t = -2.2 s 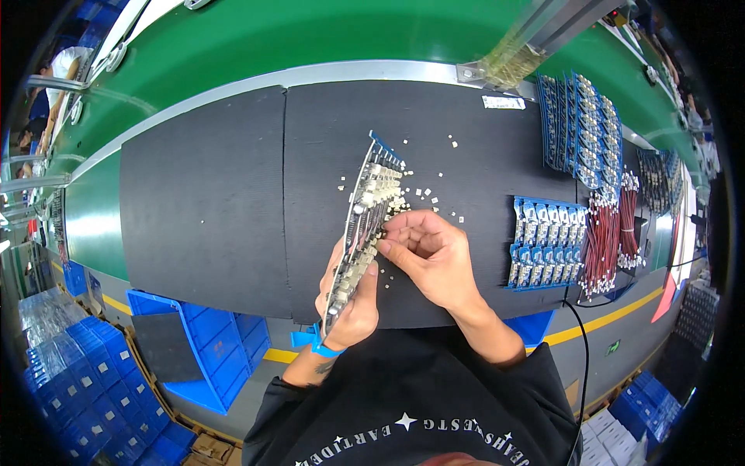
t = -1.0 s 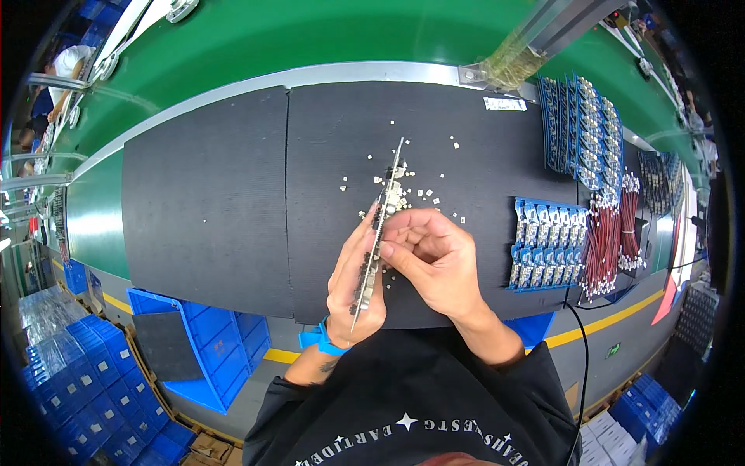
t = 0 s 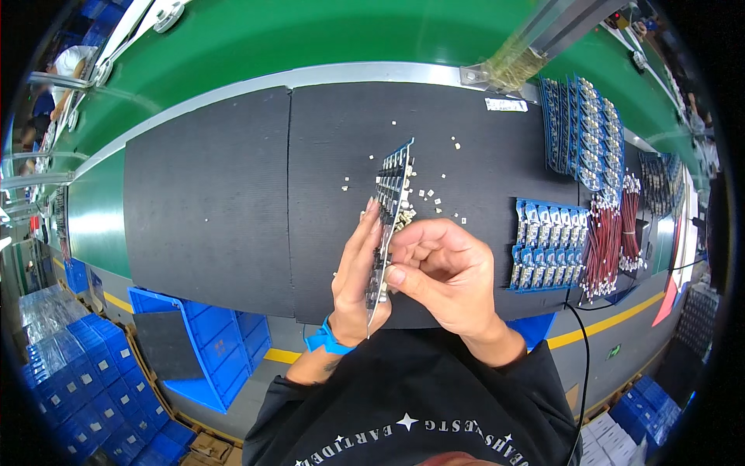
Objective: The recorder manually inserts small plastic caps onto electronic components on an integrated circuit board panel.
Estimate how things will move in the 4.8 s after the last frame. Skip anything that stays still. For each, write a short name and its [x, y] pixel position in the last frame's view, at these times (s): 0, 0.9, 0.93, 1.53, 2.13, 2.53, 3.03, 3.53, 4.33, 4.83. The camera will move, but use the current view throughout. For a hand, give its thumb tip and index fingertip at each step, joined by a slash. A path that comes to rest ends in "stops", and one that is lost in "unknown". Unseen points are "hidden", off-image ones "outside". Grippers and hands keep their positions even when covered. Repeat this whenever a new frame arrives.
blue circuit board panel: [388, 233] [334, 231] [335, 235] [361, 254] [369, 259] [374, 258] [410, 251] [380, 255] [368, 249] [375, 249]
left hand: [381, 260]/[370, 224] [346, 263]/[315, 232] [347, 263]/[318, 235] [365, 270]/[354, 257] [370, 272]/[357, 263] [373, 270]/[364, 266] [393, 276]/[387, 251] [375, 270]/[371, 257] [360, 265]/[356, 253] [365, 262]/[361, 249]
right hand: [395, 273]/[396, 238] [412, 214]/[421, 200] [411, 212]/[421, 198] [410, 219]/[418, 198] [406, 216]/[414, 194] [408, 219]/[415, 195] [426, 216]/[430, 194] [408, 214]/[416, 193] [399, 220]/[407, 190] [406, 215]/[414, 183]

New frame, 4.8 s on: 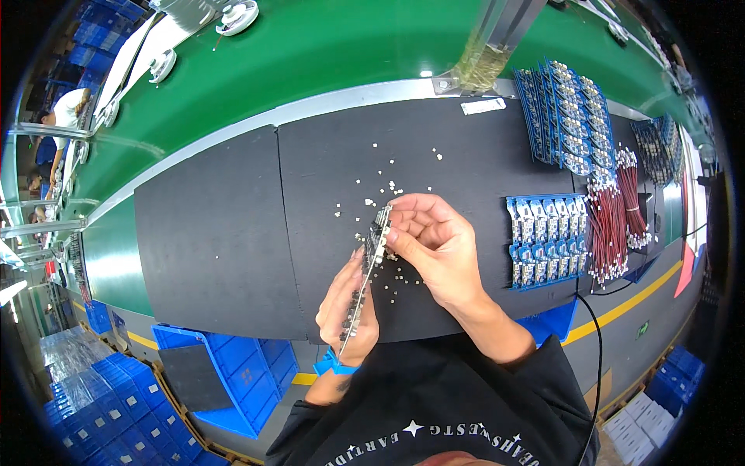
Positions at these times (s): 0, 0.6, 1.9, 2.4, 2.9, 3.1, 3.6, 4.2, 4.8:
blue circuit board panel: [368, 268] [368, 267] [367, 268] [354, 269] [403, 275] [516, 281] [559, 244] [559, 243] [550, 241]
left hand: [363, 281]/[357, 270] [362, 280]/[357, 268] [361, 278]/[359, 266] [357, 281]/[350, 272] [377, 303]/[353, 267] [488, 298]/[479, 233] [524, 300]/[518, 233] [524, 301]/[524, 243] [520, 297]/[513, 237]
right hand: [389, 234]/[394, 202] [392, 233]/[393, 211] [392, 234]/[392, 208] [382, 233]/[384, 207] [455, 264]/[489, 186] [555, 281]/[563, 247] [592, 267]/[597, 257] [592, 267]/[597, 258] [580, 263]/[586, 261]

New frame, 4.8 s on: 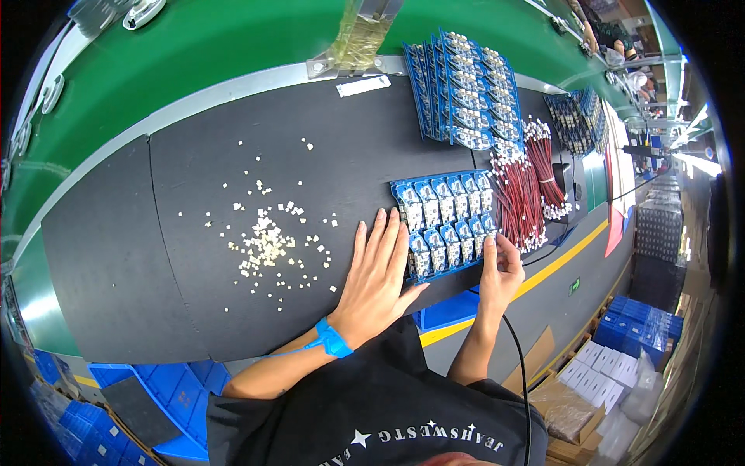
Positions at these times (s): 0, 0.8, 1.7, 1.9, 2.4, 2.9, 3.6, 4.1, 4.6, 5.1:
blue circuit board panel: [483, 93] [496, 94] [291, 240] [259, 248] [256, 293] [266, 291] [228, 278] [237, 278] [259, 279] [249, 270]
left hand: [423, 286]/[404, 225] [398, 308]/[399, 265] [282, 301]/[282, 258] [278, 314]/[256, 264] [253, 297]/[231, 297] [256, 304]/[245, 293] [236, 290]/[225, 283] [239, 285]/[231, 280] [242, 284]/[232, 274] [246, 285]/[238, 269]
right hand: [490, 241]/[497, 238] [526, 134]/[541, 132] [325, 206]/[338, 193] [341, 246]/[349, 253] [303, 256]/[314, 254] [275, 248]/[280, 250] [267, 251]/[267, 247] [271, 252]/[270, 246] [270, 247]/[262, 248] [258, 243]/[249, 239]

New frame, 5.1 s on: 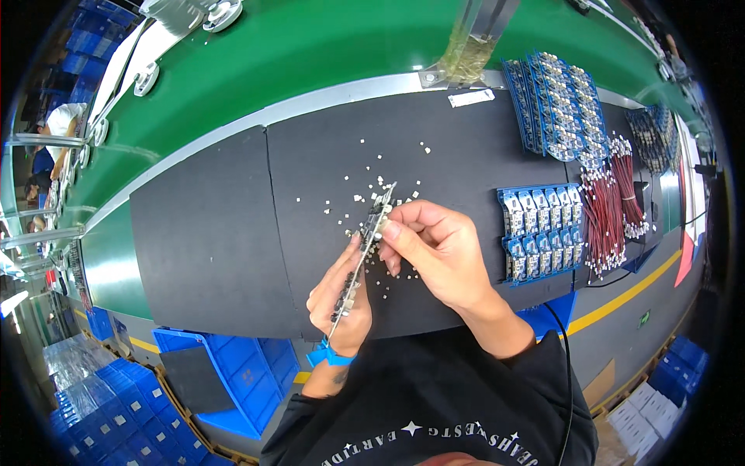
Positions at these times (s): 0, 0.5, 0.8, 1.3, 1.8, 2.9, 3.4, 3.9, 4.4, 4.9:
blue circuit board panel: [364, 256] [320, 231] [355, 241] [353, 239] [349, 236] [373, 238] [357, 238] [337, 237] [335, 258] [342, 268]
left hand: [359, 269]/[355, 254] [352, 276]/[316, 234] [368, 285]/[356, 256] [361, 277]/[351, 252] [355, 273]/[346, 248] [367, 267]/[354, 240] [381, 279]/[349, 243] [342, 261]/[325, 237] [340, 286]/[313, 266] [349, 289]/[328, 272]
right hand: [390, 228]/[379, 225] [383, 261]/[387, 265] [388, 264]/[397, 271] [379, 264]/[380, 264] [378, 270]/[380, 266] [375, 275]/[375, 276] [359, 298]/[357, 288] [362, 317]/[363, 309] [401, 225]/[410, 211] [398, 227]/[404, 210]

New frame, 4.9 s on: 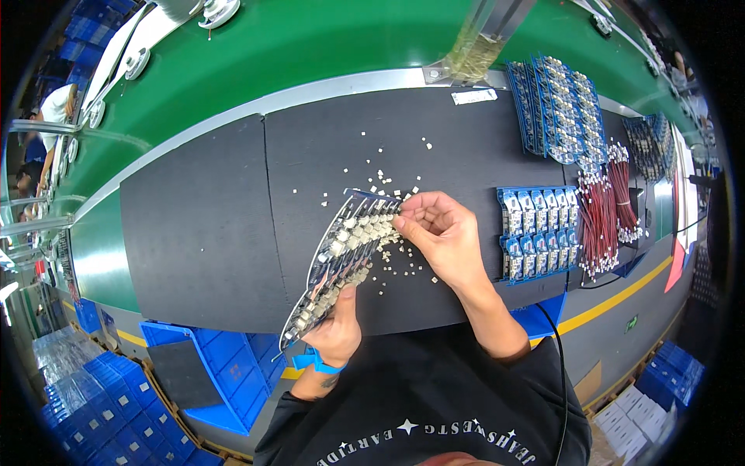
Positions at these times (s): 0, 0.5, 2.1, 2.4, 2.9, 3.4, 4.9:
blue circuit board panel: [340, 262] [349, 268] [361, 266] [362, 266] [370, 263] [375, 259] [313, 230]
left hand: [346, 285]/[325, 266] [357, 279]/[345, 266] [360, 277]/[350, 263] [361, 274]/[352, 263] [364, 272]/[352, 259] [362, 268]/[355, 254] [329, 267]/[299, 236]
right hand: [398, 223]/[404, 205] [389, 221]/[394, 206] [389, 226]/[394, 198] [389, 224]/[395, 195] [393, 224]/[398, 190] [405, 233]/[406, 196] [396, 237]/[401, 220]

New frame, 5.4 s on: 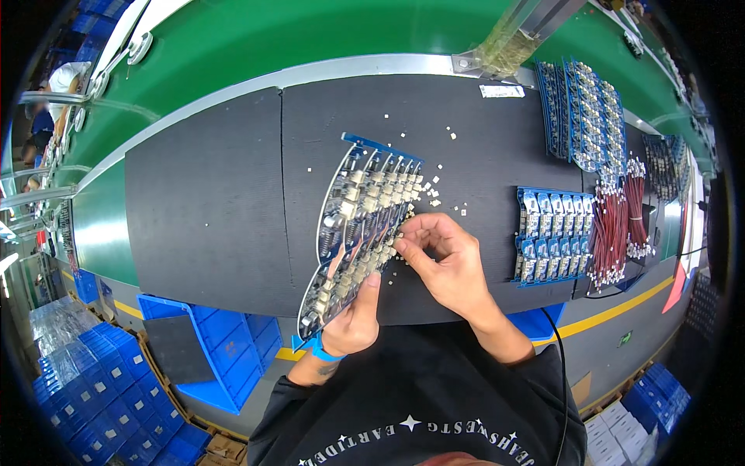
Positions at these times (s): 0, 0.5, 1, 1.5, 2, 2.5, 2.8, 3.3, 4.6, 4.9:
blue circuit board panel: [357, 235] [365, 238] [371, 236] [380, 236] [374, 230] [380, 230] [387, 230] [389, 230] [429, 236] [571, 240]
left hand: [372, 281]/[349, 237] [375, 278]/[369, 254] [378, 273]/[371, 248] [377, 270]/[373, 239] [372, 263]/[369, 232] [377, 265]/[374, 231] [376, 264]/[374, 228] [380, 265]/[376, 229] [447, 309]/[462, 251] [528, 310]/[534, 237]
right hand: [400, 244]/[407, 230] [399, 244]/[407, 223] [393, 245]/[399, 222] [391, 254]/[395, 226] [392, 251]/[396, 224] [388, 253]/[392, 223] [392, 262]/[395, 228] [393, 261]/[396, 230] [502, 235]/[512, 198] [603, 250]/[610, 234]

